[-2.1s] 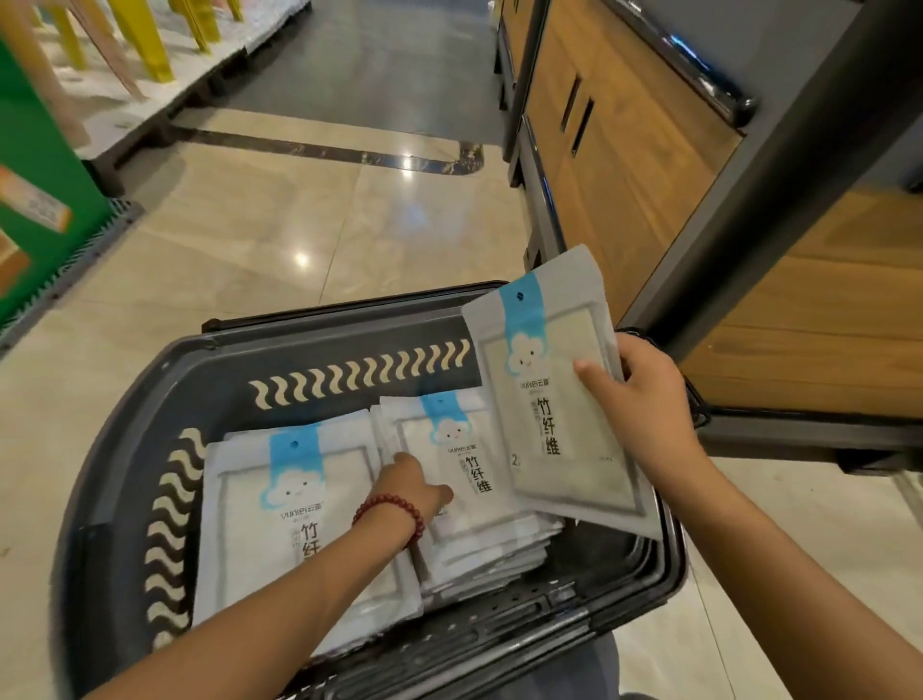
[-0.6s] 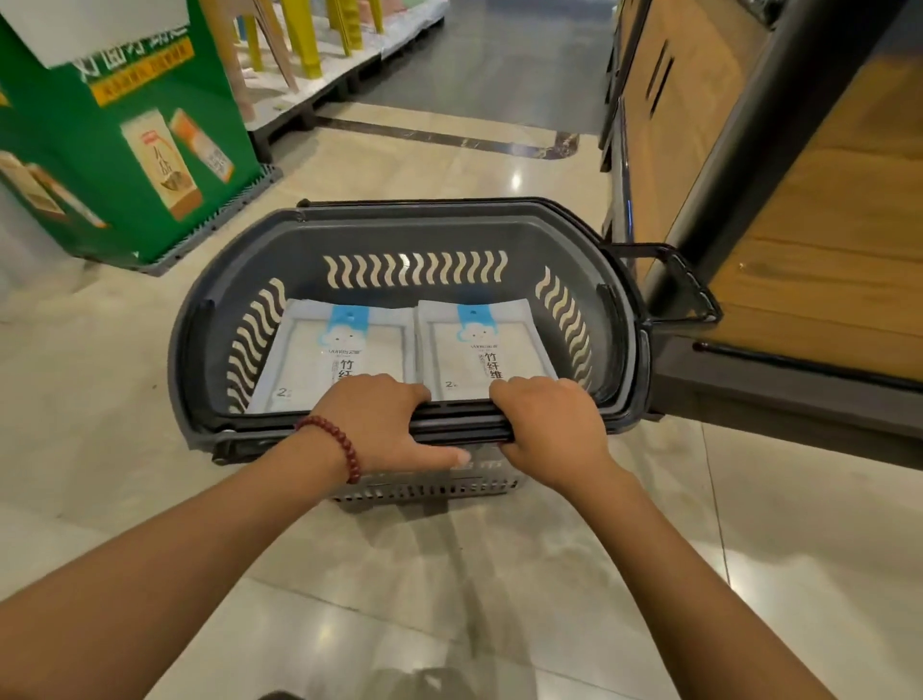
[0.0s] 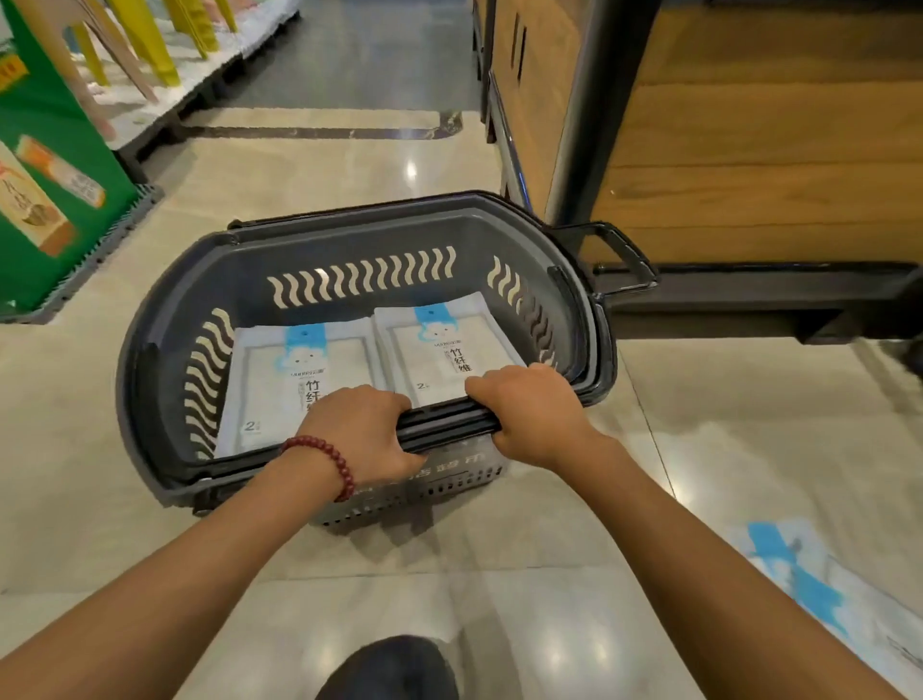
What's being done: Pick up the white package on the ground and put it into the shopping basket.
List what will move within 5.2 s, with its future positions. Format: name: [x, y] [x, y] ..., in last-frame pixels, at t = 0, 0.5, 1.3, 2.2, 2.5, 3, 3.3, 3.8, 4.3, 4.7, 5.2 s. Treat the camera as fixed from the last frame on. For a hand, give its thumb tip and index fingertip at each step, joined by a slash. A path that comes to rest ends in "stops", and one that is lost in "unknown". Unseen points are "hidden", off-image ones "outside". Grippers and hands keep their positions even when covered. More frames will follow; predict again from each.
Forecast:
dark gray shopping basket: [368, 361] [470, 424] [689, 668] stops
left hand: [427, 449]/[409, 431] [560, 573]/[525, 537] outside outside outside outside outside outside outside outside outside
right hand: [487, 421]/[476, 402] [633, 548]/[614, 516] outside outside outside outside outside outside outside outside outside

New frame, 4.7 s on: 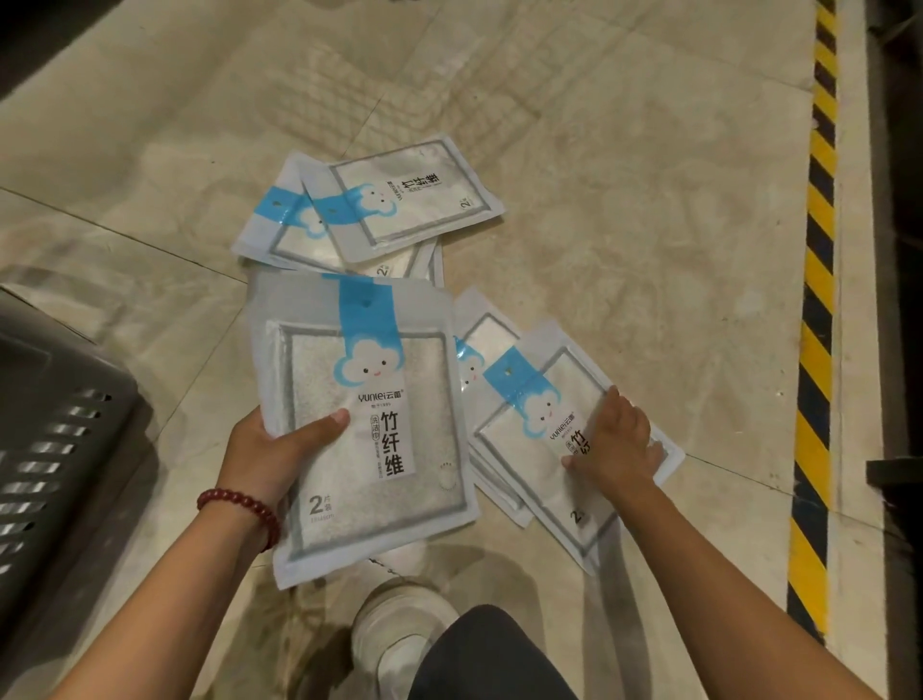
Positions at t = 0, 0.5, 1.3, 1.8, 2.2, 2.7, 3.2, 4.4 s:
white package with blue cloud label: [570, 440] [566, 444] [342, 426] [304, 412] [290, 352] outside hidden outside
white package with blue cloud label: [483, 368] [483, 368] [483, 368] [498, 407] [479, 354] outside hidden hidden
left hand: [348, 419]/[330, 400] [348, 424]/[327, 407] [332, 432]/[321, 413] [296, 408]/[280, 394] [282, 359]/[250, 343] unknown
right hand: [560, 456]/[619, 388] [578, 443]/[611, 417] [392, 398]/[400, 393] [524, 406]/[549, 359] [511, 365]/[541, 375] outside unknown

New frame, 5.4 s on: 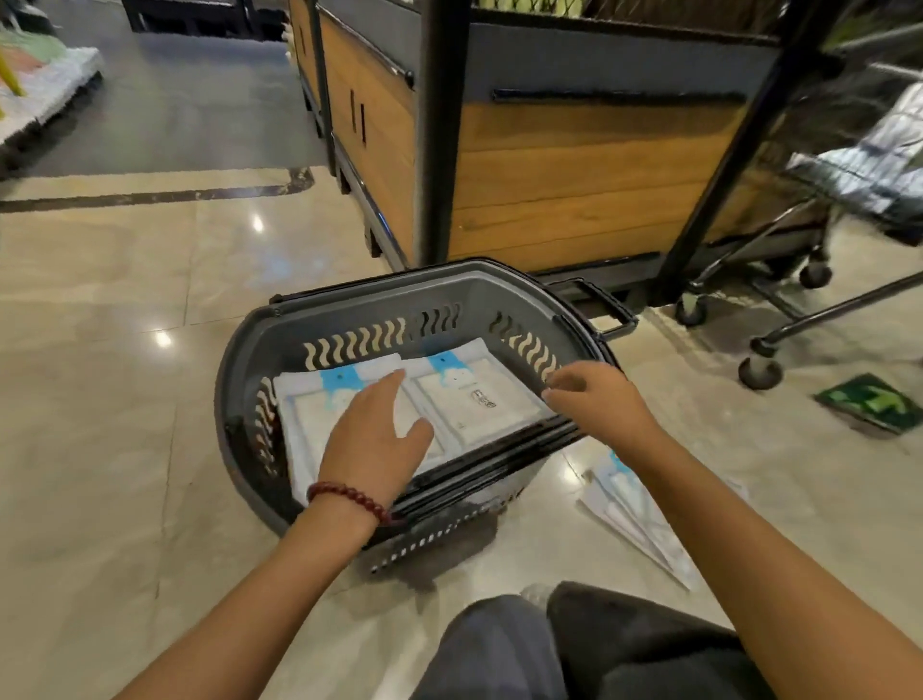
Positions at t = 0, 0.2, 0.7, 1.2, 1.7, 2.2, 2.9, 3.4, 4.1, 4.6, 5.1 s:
white package with blue cloud label: [716, 520] [716, 520] [720, 507] [705, 517] [697, 517] [636, 529] [598, 538] hidden hidden hidden hidden
white package with blue cloud label: [642, 505] [642, 505] [642, 505] [642, 505] [658, 509] [672, 512] [659, 499] [596, 535] [643, 546] [770, 554] [582, 359]
white package with blue cloud label: [620, 520] [620, 520] [620, 520] [620, 520] [620, 520] [620, 520] [620, 520] [642, 531] [695, 518] [842, 511] [705, 330]
left hand: [424, 413]/[400, 364] [589, 467]/[584, 427] [659, 535]/[642, 520] [646, 563]/[637, 552] [675, 521]/[632, 522] [636, 528]/[624, 522] [605, 526]/[591, 521] [612, 528]/[594, 521] [650, 538]/[639, 529] [794, 514]/[756, 518] [616, 301]/[582, 307]
right hand: [546, 393]/[548, 393] [703, 461]/[705, 465] [733, 525]/[735, 503] [699, 522]/[709, 482] [711, 493]/[722, 498] [694, 536]/[719, 518] [701, 504]/[700, 500] [669, 521]/[692, 502] [752, 525]/[769, 521] outside [792, 286]/[813, 275]

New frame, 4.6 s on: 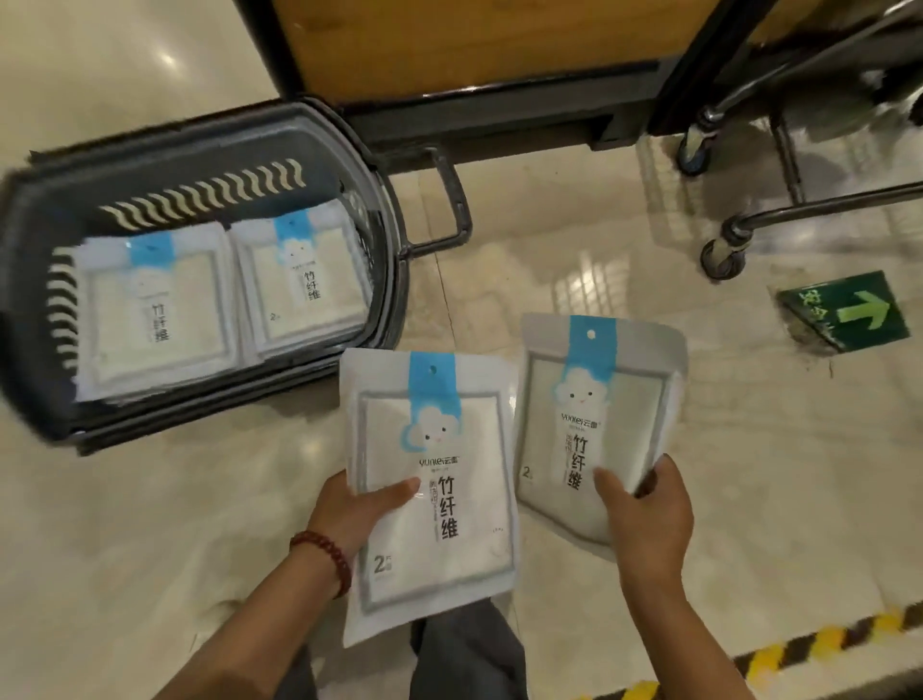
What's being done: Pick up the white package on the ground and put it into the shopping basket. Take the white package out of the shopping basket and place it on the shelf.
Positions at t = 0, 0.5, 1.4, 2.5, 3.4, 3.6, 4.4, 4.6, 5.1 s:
dark gray shopping basket: [202, 274] [202, 274] [202, 274] [219, 272] [195, 198] [192, 216] [18, 260] outside hidden
white package with blue cloud label: [430, 488] [213, 318] [295, 278] hidden hidden hidden hidden hidden hidden
white package with blue cloud label: [594, 430] [409, 204] [275, 120] [129, 187] stops
left hand: [420, 482]/[406, 471] [155, 296]/[137, 290] [277, 263]/[247, 269] [171, 377]/[60, 441] [84, 257]/outside [80, 275]/[53, 296] outside outside unknown
right hand: [596, 469]/[619, 475] [442, 274]/[470, 263] [347, 165]/[351, 158] [237, 162]/[182, 114] [292, 129]/[310, 94] [284, 153]/[306, 132] [137, 117]/[153, 97] outside unknown

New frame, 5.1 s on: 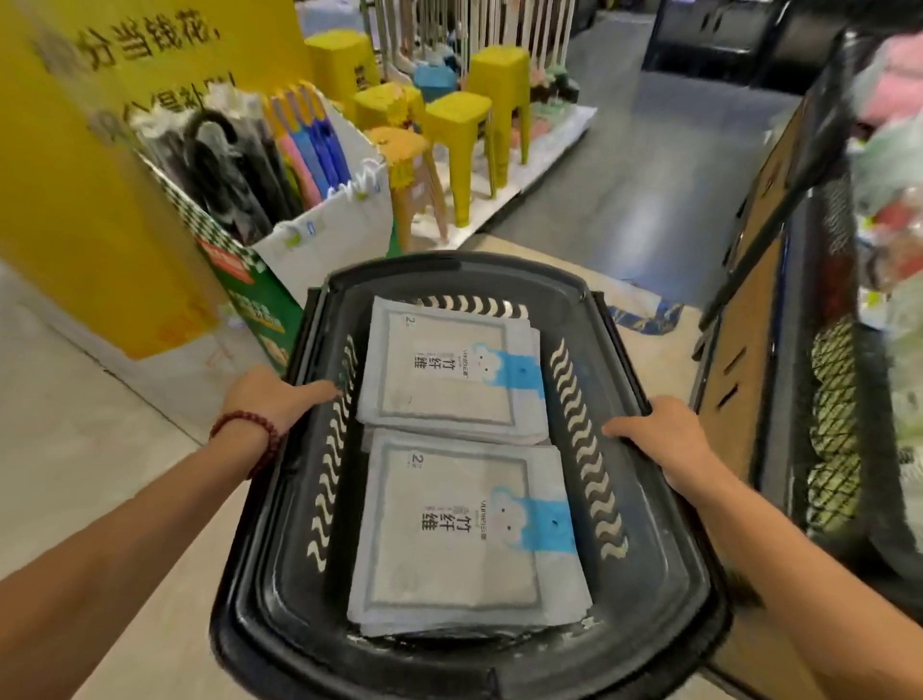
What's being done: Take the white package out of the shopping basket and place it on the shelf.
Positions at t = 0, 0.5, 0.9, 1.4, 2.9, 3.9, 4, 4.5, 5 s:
dark gray shopping basket: [469, 483] [503, 235] [560, 134] [653, 76] [710, 47] [686, 119] [687, 119] [693, 107] [692, 117]
left hand: [338, 383]/[291, 404] [415, 171]/[390, 178] [510, 69]/[486, 66] [613, 33]/[596, 28] [687, 23]/[671, 31] [675, 116]/[665, 125] [677, 116]/[668, 126] [678, 100]/[670, 105] [680, 108]/[672, 117]
right hand: [602, 426]/[624, 429] [602, 203]/[616, 204] [645, 116]/[662, 119] [725, 53]/[741, 58] [752, 29]/[762, 31] [711, 96]/[714, 95] [710, 94]/[712, 92] [682, 102]/[683, 109] [689, 115]/[685, 117]

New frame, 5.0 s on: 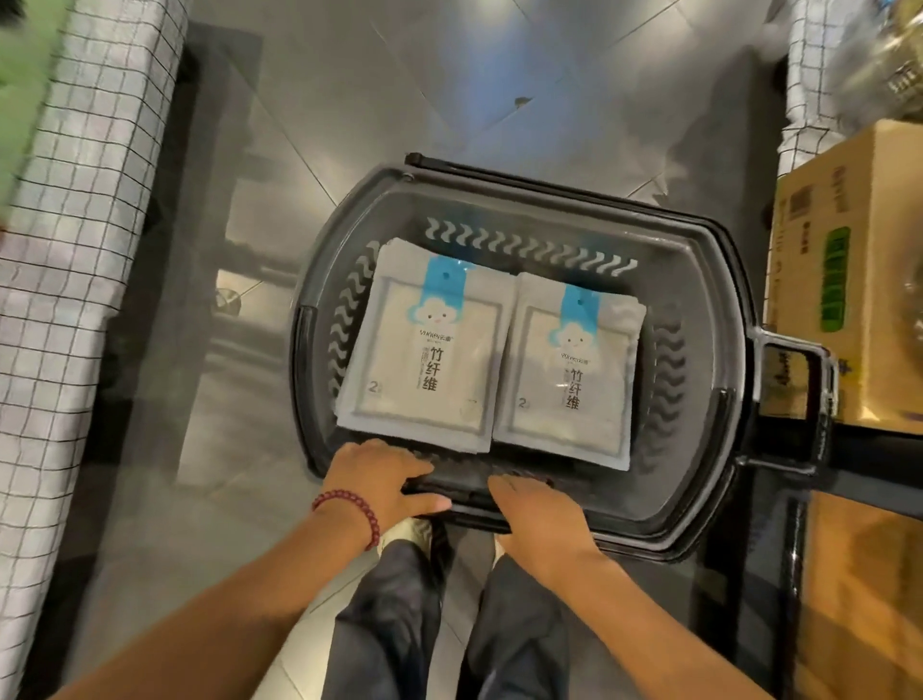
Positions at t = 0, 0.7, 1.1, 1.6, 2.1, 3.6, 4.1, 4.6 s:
dark gray shopping basket: [522, 361] [531, 324] [542, 326] stops
white package with blue cloud label: [428, 346] [428, 346] [443, 319] [433, 321] [377, 307] hidden hidden hidden
white package with blue cloud label: hidden hidden hidden hidden [486, 280] [329, 288] [339, 293] [335, 293]
white package with blue cloud label: hidden hidden hidden hidden hidden [451, 312] [455, 323] [482, 274]
left hand: [448, 498]/[434, 458] [457, 445]/[436, 426] [355, 375]/[309, 300] [347, 358]/[312, 301] [355, 319]/[345, 306] [315, 306]/[297, 300] [323, 305]/[303, 294] [333, 309]/[320, 302]
right hand: [499, 524]/[487, 475] [487, 483]/[499, 444] [457, 337]/[499, 330] [473, 330]/[482, 326] [436, 327]/[439, 308] [448, 299]/[466, 292] [464, 335]/[479, 335] [525, 293]/[534, 295]

